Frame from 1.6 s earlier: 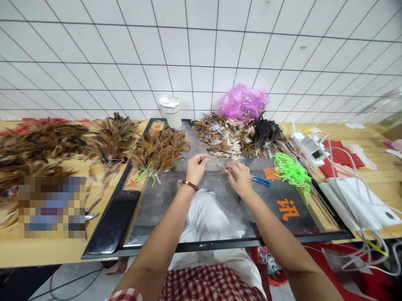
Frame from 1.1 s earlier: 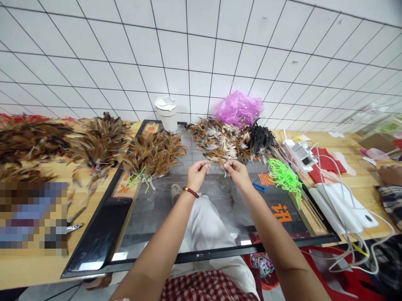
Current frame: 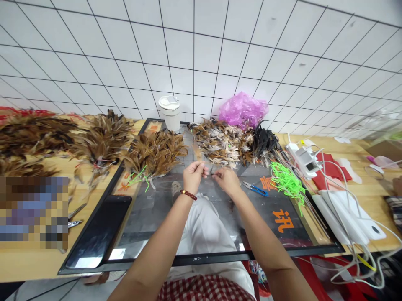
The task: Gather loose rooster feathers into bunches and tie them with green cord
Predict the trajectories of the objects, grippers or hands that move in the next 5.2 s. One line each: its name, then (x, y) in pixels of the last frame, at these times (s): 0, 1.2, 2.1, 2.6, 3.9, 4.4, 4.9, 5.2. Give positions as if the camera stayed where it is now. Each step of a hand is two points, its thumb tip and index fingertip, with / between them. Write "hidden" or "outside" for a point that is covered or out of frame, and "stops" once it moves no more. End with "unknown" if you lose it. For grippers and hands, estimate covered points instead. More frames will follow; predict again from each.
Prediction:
small bunch of brown feathers: (200, 159) (205, 160) (216, 165) (220, 171) (222, 167) (219, 167) (227, 169) (226, 170)
left hand: (206, 162)/(206, 164) (210, 167)/(209, 167) (219, 176)/(218, 178) (220, 175)/(219, 177) (224, 178)/(224, 180) (221, 176)/(222, 178) (224, 180)/(223, 183) (225, 182)/(224, 185)
right hand: (215, 176)/(214, 176) (256, 184)/(256, 183) (220, 175)/(218, 176) (215, 181)/(216, 167) (220, 173)/(221, 170) (220, 174)/(219, 168) (222, 175)/(223, 178) (221, 177)/(221, 179)

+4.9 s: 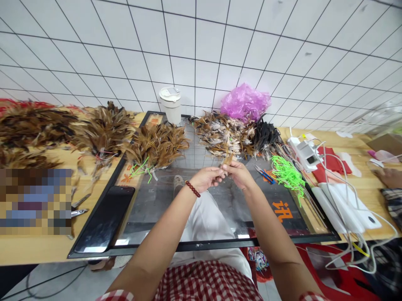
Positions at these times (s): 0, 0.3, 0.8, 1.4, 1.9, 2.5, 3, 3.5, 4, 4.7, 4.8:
small bunch of brown feathers: (227, 161) (227, 162) (217, 163) (219, 161) (226, 159) (216, 162) (216, 160) (219, 161) (199, 154) (211, 156) (215, 157)
left hand: (225, 171)/(224, 174) (226, 173)/(225, 177) (218, 165)/(219, 164) (223, 166)/(221, 168) (227, 170)/(227, 172) (220, 165)/(218, 167) (222, 167)/(220, 169) (224, 169)/(222, 172) (208, 156)/(206, 159) (218, 162)/(215, 165) (221, 165)/(217, 167)
right hand: (223, 166)/(224, 170) (222, 168)/(222, 170) (216, 172)/(219, 157) (220, 166)/(221, 163) (223, 164)/(227, 169) (217, 172)/(223, 163) (222, 165)/(221, 164) (220, 167)/(221, 165) (225, 168)/(224, 165) (226, 163)/(227, 166) (225, 163)/(227, 166)

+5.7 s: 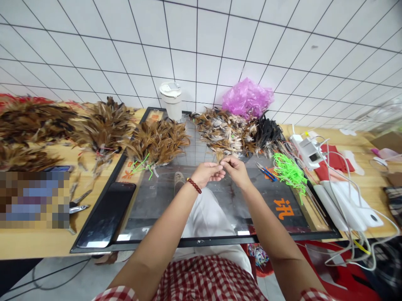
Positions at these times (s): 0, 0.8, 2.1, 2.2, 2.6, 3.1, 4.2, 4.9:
small bunch of brown feathers: (220, 156) (222, 157) (209, 152) (213, 153) (218, 155) (220, 157) (202, 149) (205, 151)
left hand: (225, 166)/(223, 169) (227, 168)/(225, 172) (215, 156)/(214, 158) (218, 158)/(217, 160) (223, 163)/(221, 165) (222, 162)/(221, 164) (210, 153)/(209, 155) (210, 154)/(211, 156)
right hand: (222, 162)/(222, 164) (224, 164)/(222, 169) (224, 163)/(226, 165) (227, 158)/(228, 161) (227, 158)/(227, 157) (224, 161)/(225, 163) (230, 157)/(228, 154) (219, 145)/(218, 143)

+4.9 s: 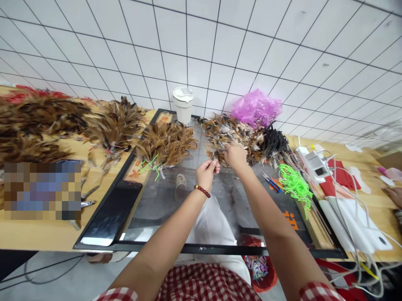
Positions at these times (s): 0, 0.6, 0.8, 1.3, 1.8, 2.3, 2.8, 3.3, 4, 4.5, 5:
small bunch of brown feathers: (213, 156) (216, 156) (221, 160) (224, 161) (220, 160) (212, 153) (213, 153) (214, 154) (223, 159) (225, 160) (222, 160)
left hand: (218, 160)/(218, 162) (222, 162)/(221, 164) (226, 166)/(224, 169) (230, 172)/(227, 175) (224, 166)/(223, 168) (219, 161)/(219, 162) (220, 161)/(218, 163) (220, 162)/(219, 163) (227, 167)/(225, 170) (231, 170)/(228, 173) (225, 167)/(224, 168)
right hand: (226, 151)/(225, 150) (231, 163)/(230, 162) (226, 167)/(227, 169) (227, 167)/(228, 170) (220, 174)/(226, 159) (245, 164)/(242, 159) (246, 167)/(243, 165) (254, 163)/(253, 161) (227, 168)/(226, 167) (228, 167)/(228, 167) (226, 170)/(229, 159)

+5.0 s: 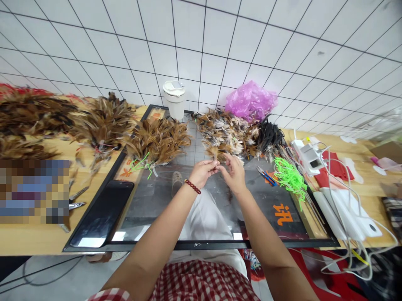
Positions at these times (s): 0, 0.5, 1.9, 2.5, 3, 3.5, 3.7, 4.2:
small bunch of brown feathers: (215, 156) (205, 150) (207, 150) (205, 149) (206, 149) (213, 153) (214, 155) (216, 159)
left hand: (219, 162)/(218, 163) (214, 156)/(213, 158) (213, 157)/(212, 160) (211, 155)/(210, 157) (210, 156)/(210, 156) (212, 163)/(212, 163) (212, 163)/(211, 163) (214, 171)/(211, 174)
right hand: (220, 166)/(223, 154) (230, 162)/(228, 158) (215, 161)/(213, 163) (212, 161)/(210, 163) (210, 162)/(213, 161) (212, 162)/(217, 159) (210, 163)/(215, 160) (210, 165)/(211, 168)

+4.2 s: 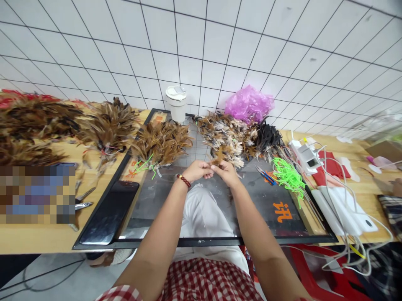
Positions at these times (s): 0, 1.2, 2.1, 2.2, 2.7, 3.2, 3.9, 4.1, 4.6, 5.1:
small bunch of brown feathers: (217, 159) (218, 163) (198, 149) (194, 147) (195, 147) (201, 149) (209, 154) stops
left hand: (215, 171)/(213, 174) (215, 172)/(215, 174) (206, 154)/(205, 157) (203, 152)/(203, 155) (202, 153)/(202, 155) (207, 155)/(207, 158) (213, 161)/(213, 163) (211, 158)/(210, 160) stops
right hand: (211, 165)/(212, 168) (212, 168)/(212, 165) (214, 163)/(215, 158) (215, 164)/(216, 163) (219, 160)/(220, 167) (211, 165)/(212, 168) (213, 160)/(211, 161) (210, 163)/(207, 159) (212, 162)/(209, 160) (213, 161)/(212, 163)

